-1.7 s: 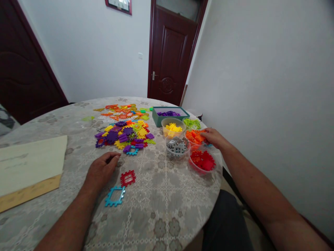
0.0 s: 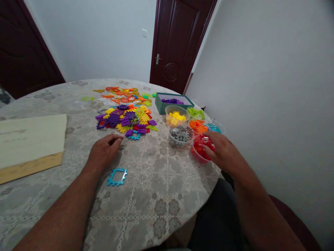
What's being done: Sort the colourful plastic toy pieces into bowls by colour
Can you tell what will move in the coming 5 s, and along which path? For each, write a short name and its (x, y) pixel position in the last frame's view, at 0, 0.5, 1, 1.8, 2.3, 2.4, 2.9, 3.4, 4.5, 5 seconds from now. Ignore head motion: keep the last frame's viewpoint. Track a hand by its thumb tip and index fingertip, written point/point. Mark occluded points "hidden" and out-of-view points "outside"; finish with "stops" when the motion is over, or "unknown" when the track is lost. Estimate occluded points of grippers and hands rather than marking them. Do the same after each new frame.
blue square frame piece: (117, 177) (117, 177) (118, 179) (136, 147) (152, 144) (151, 144) (145, 144) (140, 144) (143, 144) (165, 145)
small blue toy piece: (135, 137) (135, 137) (135, 137) (136, 140) (138, 143) (137, 145) (141, 146) (136, 145) (140, 145) (163, 145)
grey toy piece: hidden hidden hidden hidden (136, 147) (135, 149) (135, 148) (130, 145) (130, 149) (129, 152)
left hand: (121, 140)/(122, 140) (121, 141)/(124, 141) (121, 141)/(125, 141) (121, 142)/(125, 142) (133, 149)/(135, 140) (134, 149)/(136, 141) (133, 147)/(132, 143) (133, 145)/(129, 142) (131, 144)/(132, 139) (133, 146)/(134, 140)
right hand: (205, 146)/(200, 136) (171, 164)/(162, 157) (117, 189)/(113, 173) (139, 148)/(132, 141) (142, 144)/(141, 138) (141, 145)/(140, 138) (141, 143)/(143, 142) (139, 140)/(138, 145) (142, 145)/(143, 141) (167, 144)/(163, 136)

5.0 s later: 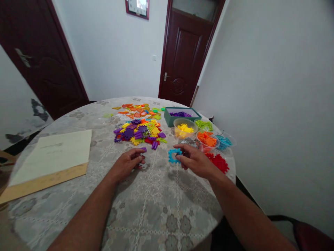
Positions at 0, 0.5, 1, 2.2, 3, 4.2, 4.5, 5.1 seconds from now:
blue square frame piece: (175, 156) (225, 134) hidden hidden hidden hidden hidden hidden
small blue toy piece: (173, 157) (223, 136) hidden hidden hidden hidden hidden hidden
grey toy piece: (142, 163) (142, 163) (145, 163) (182, 147) hidden hidden hidden hidden
bunch of mixed colourful toy pieces: (128, 135) (128, 135) (128, 135) (128, 135) (128, 135) (136, 139) (137, 140) (146, 157)
left hand: (146, 157)/(146, 152) (146, 158)/(146, 151) (148, 159)/(147, 152) (148, 164)/(147, 160) (126, 148)/(128, 150) unknown
right hand: (177, 156)/(173, 148) (227, 133)/(227, 129) (211, 142)/(206, 138) (186, 150)/(185, 150) (146, 168)/(145, 165) (151, 163)/(147, 160) (155, 159)/(150, 151) (156, 156)/(152, 150)

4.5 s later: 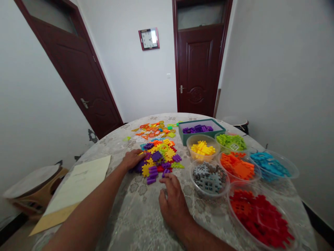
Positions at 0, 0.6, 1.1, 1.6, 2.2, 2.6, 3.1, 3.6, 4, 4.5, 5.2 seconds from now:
bunch of mixed colourful toy pieces: (149, 165) (154, 189) (162, 206) (163, 201) (163, 194) (160, 194) (167, 194) (164, 194) (164, 193) (165, 195) (155, 207)
bunch of purple ridged toy pieces: hidden hidden hidden hidden hidden hidden (175, 204) (174, 203) (174, 203) (175, 207) (167, 212)
left hand: (147, 154)/(144, 156) (152, 172)/(147, 171) (160, 195)/(158, 187) (170, 232)/(159, 192) (164, 206)/(157, 184) (155, 202)/(152, 185) (156, 206)/(157, 191) (162, 214)/(168, 202) (163, 216)/(173, 200) (160, 211)/(166, 200) (160, 211)/(162, 203)
right hand: (165, 193)/(159, 183) (166, 190)/(162, 181) (175, 186)/(169, 179) (173, 186)/(168, 181) (172, 186)/(169, 184) (171, 190)/(167, 187) (180, 192)/(175, 188) (183, 201)/(173, 190) (180, 202)/(173, 185) (179, 195)/(175, 192) (168, 217)/(160, 215)

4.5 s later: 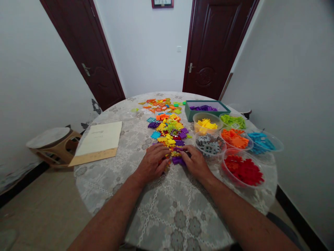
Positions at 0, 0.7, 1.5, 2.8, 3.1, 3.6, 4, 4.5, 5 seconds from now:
bunch of mixed colourful toy pieces: (170, 153) (163, 158) (165, 158) (160, 157) stops
bunch of purple ridged toy pieces: (178, 160) (174, 159) (180, 158) (178, 162) (177, 162) (175, 166) (186, 151) (207, 102) hidden
left hand: (167, 160)/(172, 153) (169, 157)/(169, 155) (164, 153)/(163, 144) (141, 141)/(143, 141) (142, 141)/(144, 142) (145, 141)/(146, 143) (147, 142)/(149, 143) (150, 143)/(151, 142) (153, 146)/(155, 139)
right hand: (182, 152)/(179, 151) (174, 162)/(169, 160) (178, 159)/(176, 151) (180, 166)/(175, 158) (179, 165)/(175, 158) (177, 171)/(170, 163) (185, 156)/(180, 150) (200, 105)/(203, 100) (202, 102)/(204, 91)

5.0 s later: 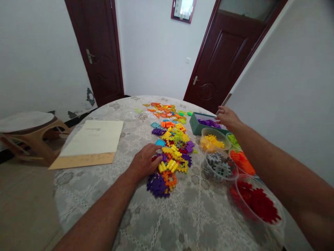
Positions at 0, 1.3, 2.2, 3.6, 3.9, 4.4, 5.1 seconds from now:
bunch of flat purple toothed pieces: (157, 185) (155, 189) (178, 163) (177, 163) (178, 162) (190, 154) (185, 161)
purple ring gear piece: hidden hidden hidden (169, 191) (169, 191) (169, 189) (168, 171)
purple ridged toy piece: (157, 158) (159, 144) (168, 156) hidden hidden hidden hidden
left hand: (159, 157)/(161, 149) (160, 147)/(157, 143) (169, 159)/(166, 153) (175, 170)/(175, 158) (174, 169)/(176, 153) (168, 195)/(176, 182) (170, 169)/(164, 167)
right hand: (213, 118)/(216, 107) (159, 211)/(149, 191) (185, 158)/(183, 158) (184, 161)/(184, 158) (177, 164)/(178, 158) (191, 156)/(191, 154) (188, 163)/(186, 160)

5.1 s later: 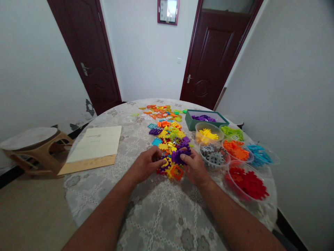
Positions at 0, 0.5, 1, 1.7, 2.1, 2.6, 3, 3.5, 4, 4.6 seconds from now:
bunch of flat purple toothed pieces: (181, 155) (175, 161) (176, 164) (213, 116) hidden hidden hidden hidden hidden hidden
purple ring gear piece: (164, 165) (171, 162) (175, 171) (211, 117) hidden hidden hidden hidden hidden hidden
bunch of yellow ridged toy pieces: hidden hidden (166, 162) (166, 162) (166, 162) (166, 162) (168, 164) (173, 158) (176, 160) (183, 157)
yellow ridged toy piece: hidden hidden (156, 165) (156, 165) (156, 165) (156, 165) hidden hidden hidden (166, 175)
left hand: (165, 162)/(160, 161) (167, 155)/(164, 158) (147, 143)/(148, 147) (152, 145)/(151, 149) (155, 146)/(153, 149) (160, 155)/(161, 150) (167, 172)/(167, 161) (165, 164)/(164, 160) (171, 168)/(168, 167) (164, 179)/(167, 177)
right hand: (181, 156)/(180, 153) (173, 160)/(173, 156) (174, 162)/(172, 159) (210, 111)/(213, 112) (213, 112)/(213, 111) (181, 149)/(173, 145) (180, 160)/(174, 153) (179, 160)/(176, 156) (173, 167)/(172, 160) (183, 156)/(182, 154)

